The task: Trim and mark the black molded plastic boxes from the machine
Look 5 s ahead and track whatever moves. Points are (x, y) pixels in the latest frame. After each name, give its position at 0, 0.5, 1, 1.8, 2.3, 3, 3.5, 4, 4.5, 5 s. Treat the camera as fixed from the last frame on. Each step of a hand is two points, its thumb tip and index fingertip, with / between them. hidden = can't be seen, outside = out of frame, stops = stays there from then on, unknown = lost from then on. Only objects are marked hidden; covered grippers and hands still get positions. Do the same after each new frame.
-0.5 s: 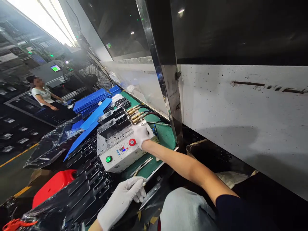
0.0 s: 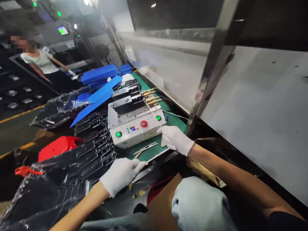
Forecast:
thin metal rod: (153, 114) (156, 146) (161, 147) (147, 159) stops
beige-handled cutting pliers: (138, 155) (138, 155) (138, 155) (135, 141) (132, 127) (138, 91) (138, 91) (131, 94) (128, 95) (129, 95)
left hand: (143, 164)/(137, 174) (133, 157)/(128, 166) (141, 167)/(140, 169) (132, 161)/(136, 161) (138, 180)/(139, 158) (156, 205)/(163, 194) (152, 205)/(166, 197) (153, 207)/(163, 195) (150, 198)/(163, 189) (151, 200)/(162, 187)
right hand: (156, 128)/(155, 132) (177, 166)/(177, 175) (166, 155)/(167, 160) (123, 147)/(137, 157) (122, 119)/(129, 128) (141, 96)/(144, 91) (140, 96)/(143, 92) (131, 97)/(136, 93) (129, 100)/(133, 96) (129, 100)/(132, 95)

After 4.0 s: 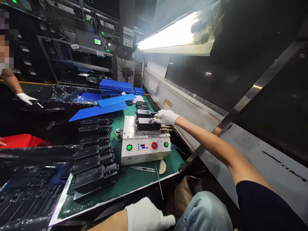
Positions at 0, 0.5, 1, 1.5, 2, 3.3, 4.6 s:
thin metal rod: (159, 180) (159, 180) (159, 180) (159, 180) (159, 180) (159, 180) (155, 165)
beige-handled cutting pliers: (155, 117) (152, 117) (152, 117) (157, 111) (157, 110) (149, 109) (134, 181)
left hand: outside/(171, 222) (158, 223)/(169, 216) (160, 225)/(169, 213) (157, 220)/(167, 210) (157, 216)/(169, 209) (159, 218)/(170, 208) outside
right hand: (155, 121)/(158, 118) (152, 122)/(154, 119) (152, 121)/(153, 118) (156, 114)/(158, 112) (157, 114)/(159, 112) (148, 113)/(151, 111) (144, 179)/(149, 179)

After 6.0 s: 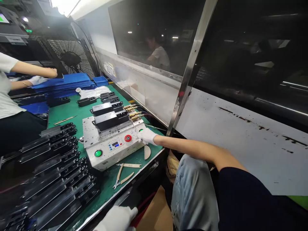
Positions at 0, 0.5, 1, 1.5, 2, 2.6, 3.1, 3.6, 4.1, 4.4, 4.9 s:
beige half-round marking piece: (147, 152) (145, 151) (137, 129) (93, 118) (108, 113) (110, 110) (111, 112) (111, 113) (98, 116) (123, 107) hidden
left hand: outside/(133, 220) outside/(134, 219) (125, 228)/(128, 218) (132, 212)/(133, 198) (126, 221)/(132, 209) (135, 207)/(132, 201) (135, 215)/(133, 211) (140, 225)/(146, 213) (150, 227)/(146, 208) (141, 223)/(140, 205) (144, 222)/(143, 209)
right hand: (136, 136)/(137, 140) (143, 153)/(147, 149) (136, 130)/(132, 128) (104, 115)/(102, 116) (108, 114)/(107, 115) (110, 112)/(108, 112) unknown

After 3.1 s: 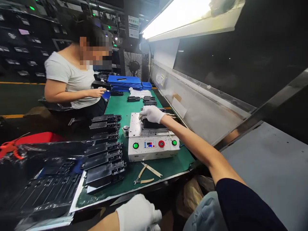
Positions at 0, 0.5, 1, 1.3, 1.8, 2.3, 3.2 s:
beige half-round marking piece: (156, 116) (156, 117) (147, 116) (167, 116) hidden hidden hidden
left hand: (156, 230)/(153, 224) outside outside/(166, 230) outside/(160, 222) outside/(161, 229) outside/(166, 225) outside/(159, 220)

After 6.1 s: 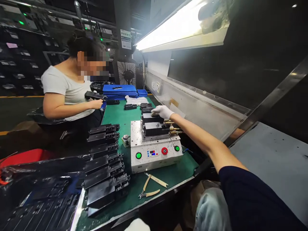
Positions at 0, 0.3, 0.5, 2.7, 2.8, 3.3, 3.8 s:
right hand: (154, 113)/(151, 112) (152, 113)/(149, 114) (154, 114)/(151, 114) (164, 109)/(164, 106) (163, 108)/(164, 106) (142, 116)/(143, 114) (119, 116)/(121, 114)

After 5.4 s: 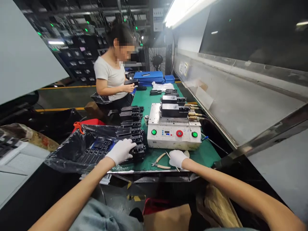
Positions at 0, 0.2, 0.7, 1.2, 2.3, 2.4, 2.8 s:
slim craft knife: (172, 161) (170, 155) (162, 143) (145, 148) (150, 141) (149, 143) (150, 138)
black molded plastic box: (133, 150) (133, 149) (129, 134) (118, 124) (115, 126) (118, 127) (118, 130)
left hand: (130, 155)/(135, 145) (129, 156)/(137, 143) (122, 126)/(129, 123) (101, 124)/(118, 112) (100, 124)/(111, 112) (103, 123)/(114, 113) (102, 125)/(116, 115)
right hand: (171, 160)/(172, 158) (177, 159)/(175, 158) (164, 147)/(160, 149) (143, 147)/(141, 146) (149, 139)/(152, 149) (147, 141)/(151, 152) (151, 137)/(152, 148)

